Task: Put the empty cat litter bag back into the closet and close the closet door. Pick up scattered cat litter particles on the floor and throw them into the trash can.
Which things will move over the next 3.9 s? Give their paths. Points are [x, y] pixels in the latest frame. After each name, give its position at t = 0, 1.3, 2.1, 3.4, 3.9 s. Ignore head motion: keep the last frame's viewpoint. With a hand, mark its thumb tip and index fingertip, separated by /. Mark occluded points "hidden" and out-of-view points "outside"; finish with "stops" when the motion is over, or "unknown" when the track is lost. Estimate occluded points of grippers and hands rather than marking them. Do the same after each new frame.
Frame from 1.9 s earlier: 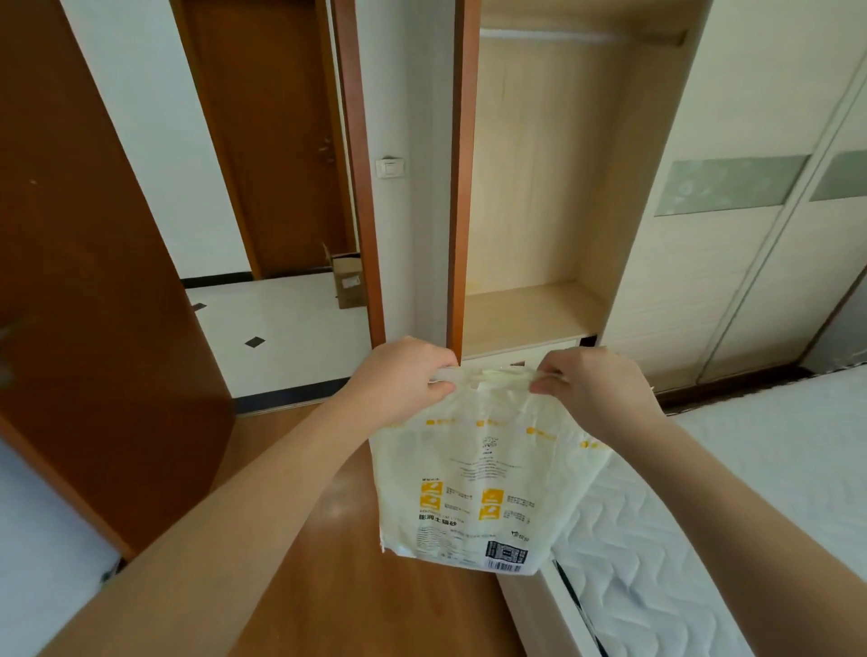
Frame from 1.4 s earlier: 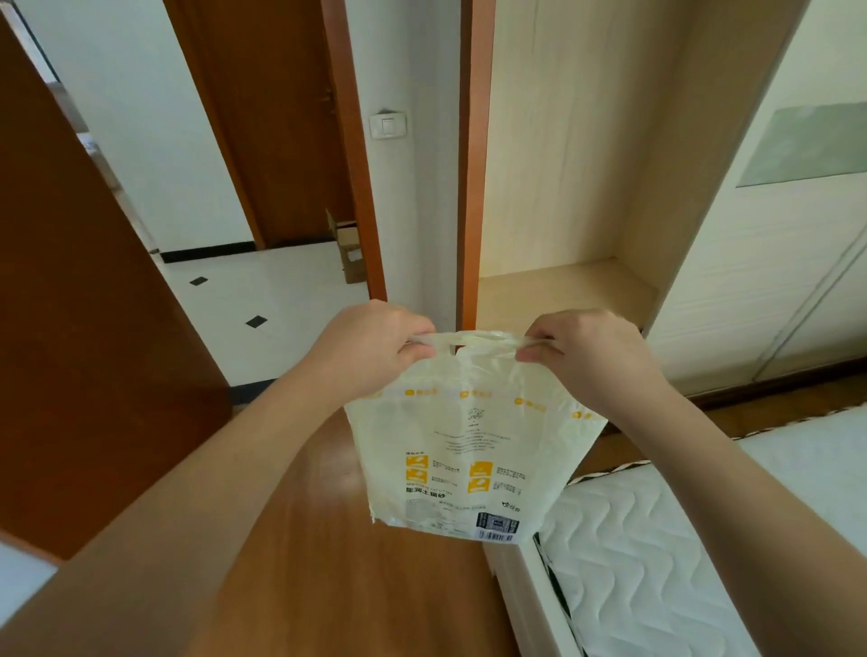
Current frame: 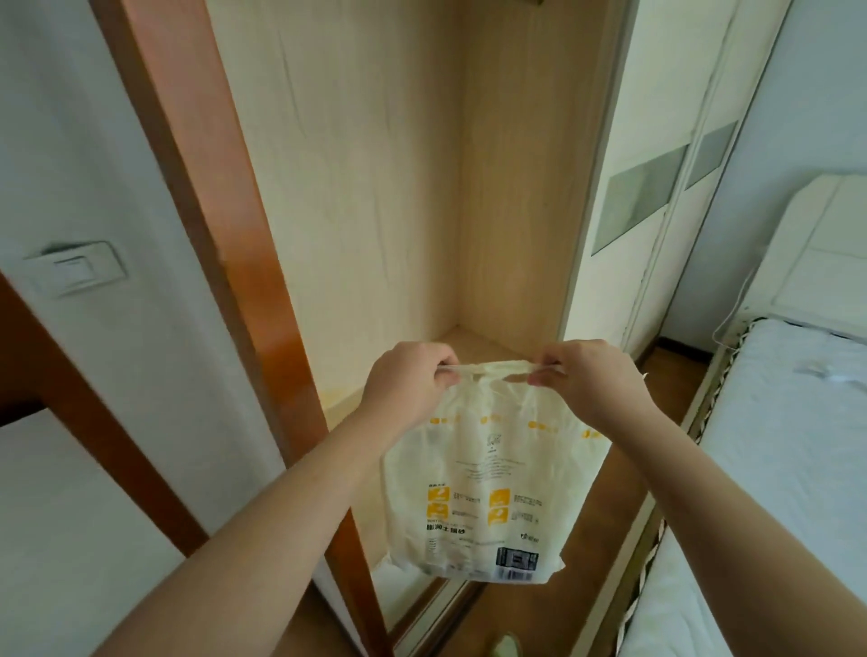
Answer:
white and yellow cat litter bag: [485, 474] [466, 303] [448, 310] [473, 283] [473, 283]
left hand: [459, 370]/[454, 376] [443, 290]/[441, 291] [429, 303]/[434, 293] [582, 325]/[588, 324] [727, 427]/[755, 421]
right hand: [527, 371]/[535, 371] [477, 298]/[487, 304] [467, 306]/[467, 301] [588, 344]/[604, 348] [738, 447]/[777, 458]

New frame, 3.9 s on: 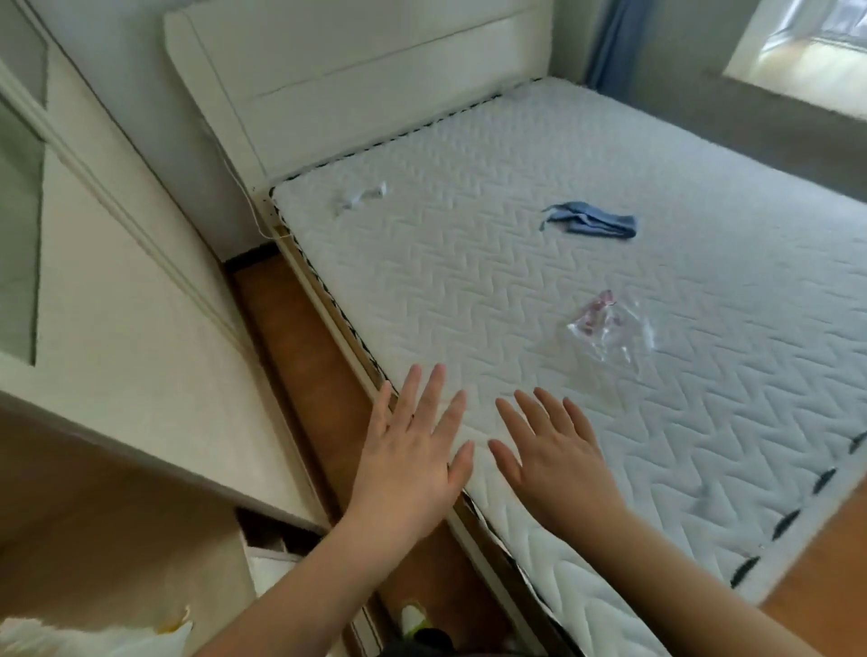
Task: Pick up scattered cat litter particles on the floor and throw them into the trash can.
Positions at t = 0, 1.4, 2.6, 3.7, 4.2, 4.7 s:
left hand: [472, 436]/[462, 385] outside outside outside outside outside
right hand: [493, 438]/[500, 393] outside outside outside outside outside

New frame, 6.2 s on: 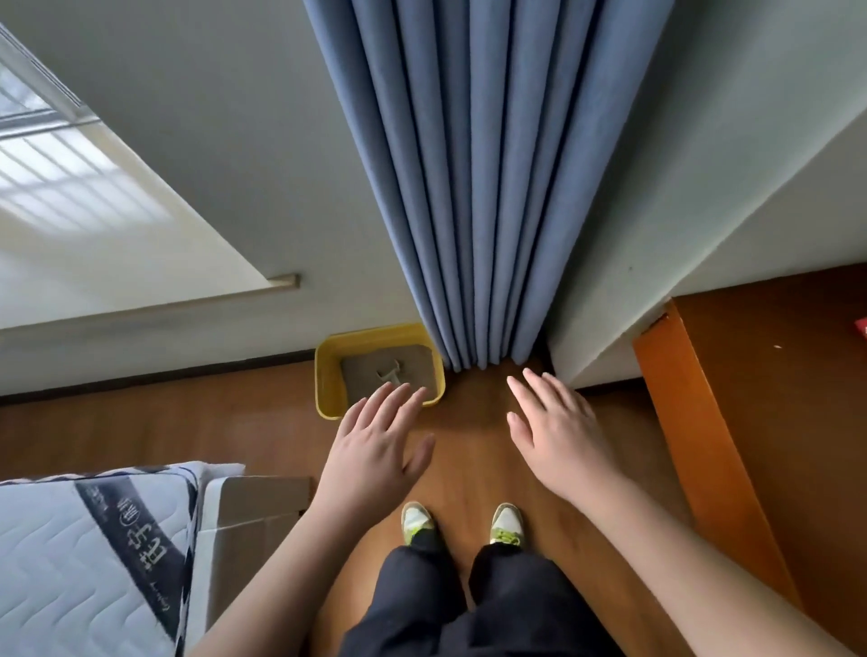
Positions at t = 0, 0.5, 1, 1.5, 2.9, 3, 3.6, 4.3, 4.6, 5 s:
left hand: [433, 433]/[423, 385] [436, 391]/[429, 355] [460, 422]/[454, 398] [464, 438]/[467, 414] [448, 434]/[446, 420] [447, 430]/[450, 426] [453, 419]/[471, 428] [432, 409]/[452, 417] [425, 416]/[446, 423] [432, 412]/[451, 419]
right hand: [512, 412]/[511, 373] [467, 391]/[481, 355] [471, 425]/[484, 393] [469, 440]/[476, 417] [503, 418]/[503, 417] [499, 417]/[499, 416] [462, 427]/[460, 427] [471, 398]/[470, 392] [467, 394]/[467, 394] [455, 402]/[455, 403]

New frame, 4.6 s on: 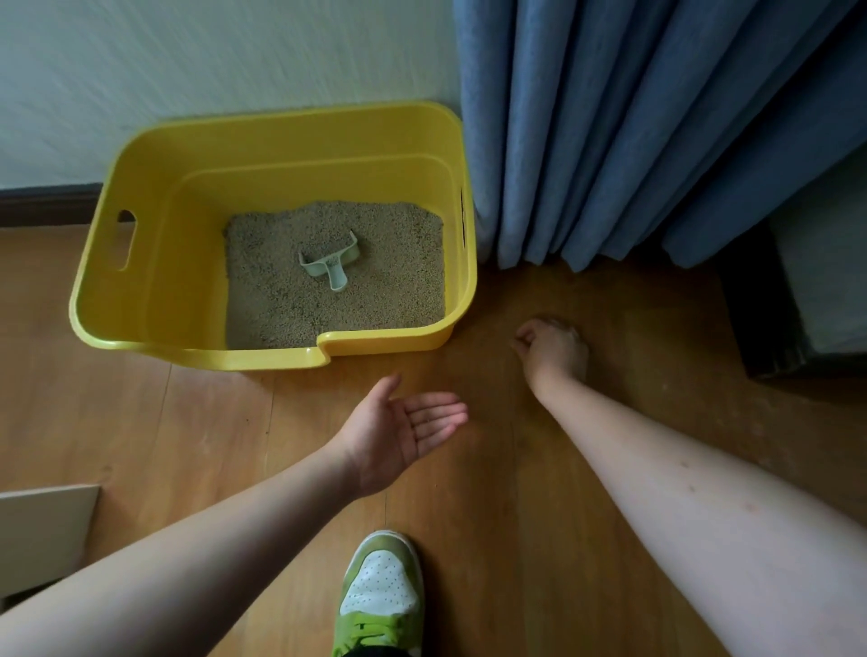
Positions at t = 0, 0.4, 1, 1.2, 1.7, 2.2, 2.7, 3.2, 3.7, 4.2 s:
small bunch of gray litter granules: hidden hidden hidden hidden hidden hidden hidden [338, 522] [289, 545] [239, 570]
left hand: [402, 374]/[459, 402] [422, 365]/[474, 391] [414, 355]/[464, 380] [395, 362]/[445, 385] [390, 374]/[438, 393] [396, 385]/[448, 409] [321, 440]/[377, 449] [306, 491]/[363, 499] [311, 480]/[354, 479] [208, 549]/[260, 543]
right hand: [518, 334]/[517, 334] [490, 345]/[490, 348] [501, 342]/[504, 322] [495, 335]/[494, 325] [487, 336]/[485, 340] [432, 399]/[430, 401] [433, 470]/[430, 462] [427, 483]/[434, 485] [325, 501]/[329, 499] [307, 479]/[301, 464]

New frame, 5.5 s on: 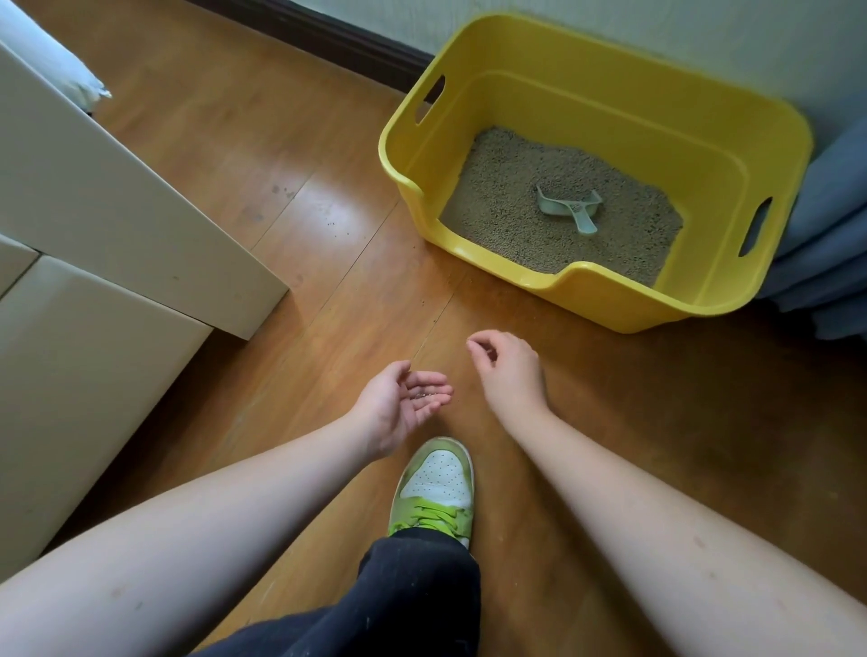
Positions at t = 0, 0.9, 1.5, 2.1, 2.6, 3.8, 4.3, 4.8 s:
small bunch of gray litter granules: [419, 394] [379, 343] [375, 350] [412, 350] [412, 369] [351, 351] [409, 354] [523, 401]
left hand: [409, 366]/[446, 385] [363, 321]/[403, 330] [360, 329]/[400, 336] [398, 329]/[432, 339] [399, 345]/[438, 357] [336, 332]/[376, 331] [396, 335]/[433, 341] [516, 375]/[549, 400]
right hand: [475, 341]/[470, 340] [466, 305]/[474, 279] [472, 303]/[476, 301] [432, 334]/[432, 333] [472, 329]/[470, 332] [426, 293]/[429, 297] [476, 332]/[474, 321] [599, 416]/[601, 404]

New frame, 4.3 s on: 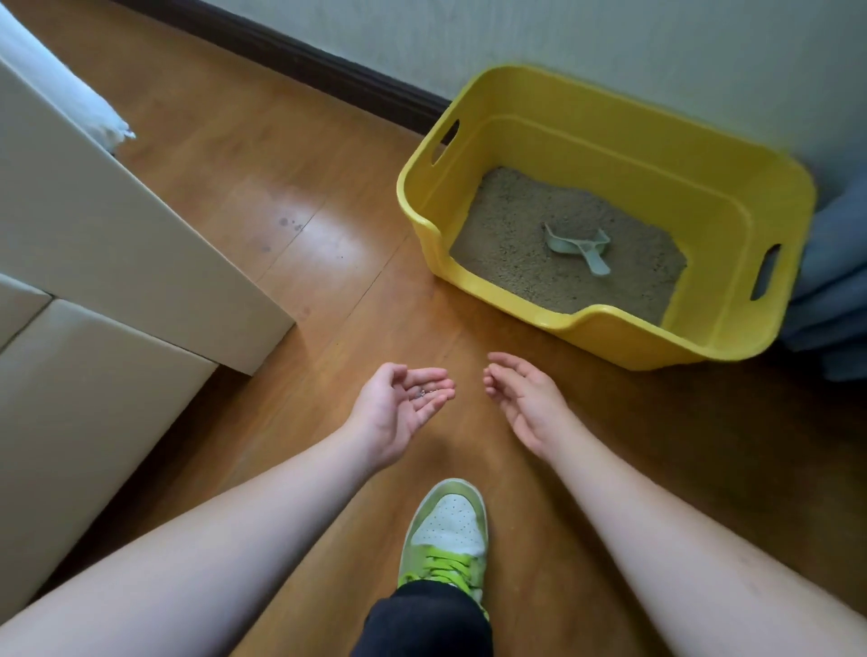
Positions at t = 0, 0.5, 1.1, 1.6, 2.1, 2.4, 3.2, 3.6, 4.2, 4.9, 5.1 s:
small bunch of gray litter granules: [421, 393] [537, 442] [664, 513] [671, 561] [675, 562] [747, 576] outside outside outside outside outside
left hand: [408, 372]/[447, 379] [530, 414]/[565, 440] [663, 482]/[694, 524] [673, 525]/[710, 582] [673, 523]/[713, 581] [742, 537]/[793, 602] outside outside outside outside outside
right hand: [489, 370]/[487, 359] [615, 457]/[616, 444] [807, 571]/[797, 572] [775, 645]/[782, 634] [770, 635]/[771, 632] [830, 612]/[815, 600] outside outside outside outside outside

